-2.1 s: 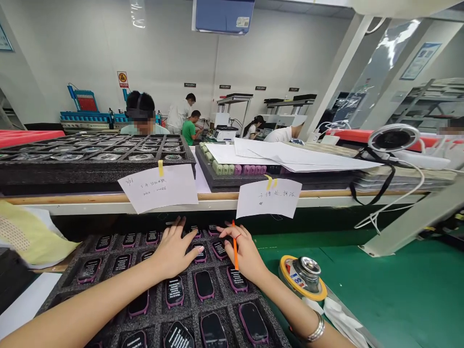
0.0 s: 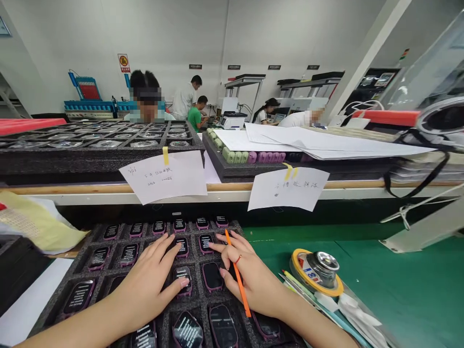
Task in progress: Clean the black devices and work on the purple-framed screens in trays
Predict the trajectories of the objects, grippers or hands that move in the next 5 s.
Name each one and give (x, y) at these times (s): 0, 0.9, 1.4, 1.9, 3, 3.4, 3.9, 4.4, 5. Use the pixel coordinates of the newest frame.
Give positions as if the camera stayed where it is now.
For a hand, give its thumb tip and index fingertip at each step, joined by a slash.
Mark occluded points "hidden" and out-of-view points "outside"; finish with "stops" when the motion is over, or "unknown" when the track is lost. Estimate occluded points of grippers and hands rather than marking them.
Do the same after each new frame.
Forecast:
orange plastic pry stick: (238, 273) (226, 267) (202, 270) (205, 266) (191, 240) (188, 239) (145, 247) (148, 249) (142, 280)
left hand: (184, 277)/(182, 245) (173, 281)/(173, 249) (170, 277)/(167, 242) (155, 284)/(155, 253) (164, 250)/(159, 227) (132, 254)/(132, 233) (111, 252)/(109, 234) (110, 256)/(106, 234) (90, 292)/(98, 261)
right hand: (226, 268)/(229, 271) (214, 264)/(218, 267) (195, 270)/(196, 271) (196, 265)/(198, 269) (186, 242)/(185, 242) (183, 239)/(183, 240) (142, 250)/(138, 251) (145, 250)/(140, 251) (136, 279)/(135, 283)

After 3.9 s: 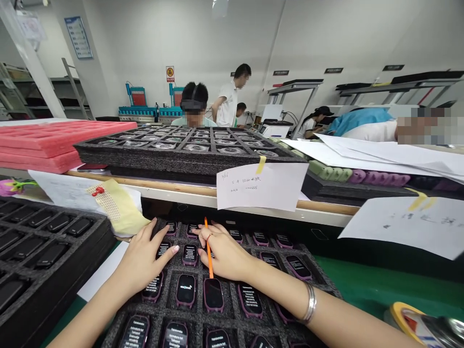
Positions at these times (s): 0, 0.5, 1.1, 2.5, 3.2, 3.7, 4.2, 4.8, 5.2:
orange plastic pry stick: (208, 248) (212, 252) (213, 283) (235, 333) outside outside outside outside outside
left hand: (175, 246)/(169, 226) (174, 249)/(166, 226) (161, 279)/(164, 251) (142, 278)/(150, 253) (139, 299)/(145, 259) (131, 338)/(136, 277) (133, 331)/(132, 273) outside outside
right hand: (203, 251)/(203, 250) (206, 251)/(206, 252) (204, 280)/(209, 284) (217, 320)/(225, 331) outside outside outside outside outside

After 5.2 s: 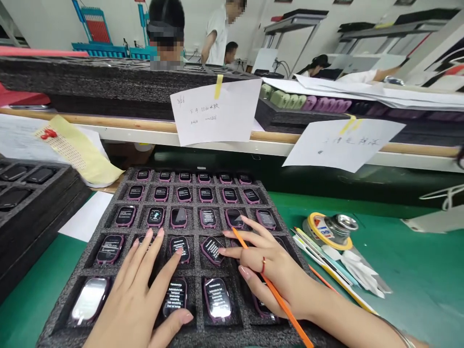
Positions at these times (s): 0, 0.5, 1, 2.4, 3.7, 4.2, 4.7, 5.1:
orange plastic pry stick: (271, 286) (277, 289) (268, 333) outside (223, 346) (302, 334) (380, 321) outside
left hand: (182, 298)/(183, 252) (167, 297)/(179, 264) (149, 328)/(172, 311) outside/(113, 321) outside/(68, 327) (76, 345)/(82, 311) (121, 341)/(131, 322) (254, 335)/(272, 308)
right hand: (243, 265)/(235, 274) (249, 268)/(248, 280) outside outside outside unknown

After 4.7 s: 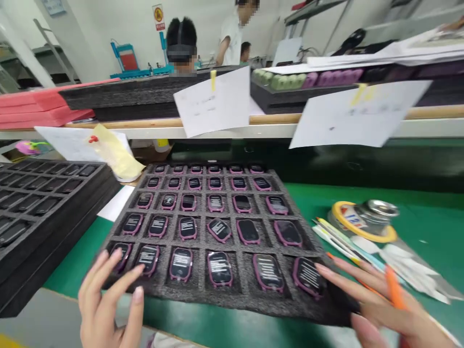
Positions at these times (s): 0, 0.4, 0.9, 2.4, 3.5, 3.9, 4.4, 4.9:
orange plastic pry stick: (397, 296) (398, 340) (418, 344) (350, 252) (322, 233) (321, 234) (319, 231) (315, 230)
left hand: (140, 282)/(146, 264) (254, 300)/(270, 275) (261, 296)/(274, 272) unknown
right hand: (349, 307)/(349, 325) (347, 306)/(360, 335) (366, 313)/(383, 343) (313, 238)/(319, 236) (299, 223)/(305, 224) (292, 224)/(309, 230) (290, 223)/(308, 230) (287, 223)/(305, 229)

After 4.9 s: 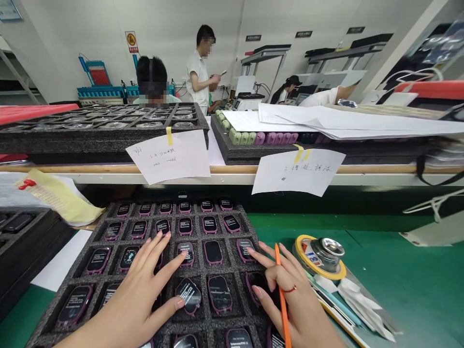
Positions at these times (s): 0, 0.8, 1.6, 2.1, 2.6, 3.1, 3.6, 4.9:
orange plastic pry stick: (282, 295) (286, 294) (292, 285) (298, 288) (260, 201) (248, 194) (247, 196) (236, 197)
black foam tray of purple-framed screens: (171, 259) (171, 259) (169, 264) (170, 272) (170, 265) stops
left hand: (174, 289)/(185, 253) (174, 283)/(184, 252) (93, 238)/(97, 226) (96, 252)/(98, 234) (217, 234)/(220, 226) (234, 217)/(234, 208) (232, 211)/(231, 204) (215, 217)/(210, 210)
right hand: (256, 284)/(273, 295) (259, 282)/(272, 292) (265, 263)/(272, 272) (275, 275)/(281, 280) (239, 192)/(236, 194) (238, 189)/(236, 190) (237, 190)/(236, 191) (227, 192)/(225, 194)

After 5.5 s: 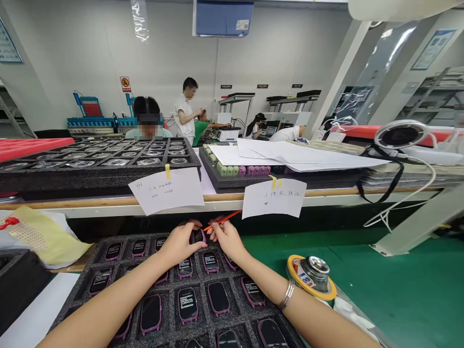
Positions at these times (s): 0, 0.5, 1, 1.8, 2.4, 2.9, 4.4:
orange plastic pry stick: (223, 220) (222, 222) (209, 224) (203, 225) (205, 227) (210, 241) (223, 257)
left hand: (207, 240)/(204, 227) (205, 242)/(194, 237) (182, 248)/(184, 240) (182, 250)/(179, 231) (196, 283)/(196, 270) (180, 275)/(189, 265) (196, 327)/(197, 311)
right hand: (207, 222)/(206, 224) (206, 222)/(206, 225) (192, 226)/(192, 231) (187, 226)/(189, 232) (188, 228)/(188, 233) (190, 244)/(193, 251) (201, 259)/(205, 267)

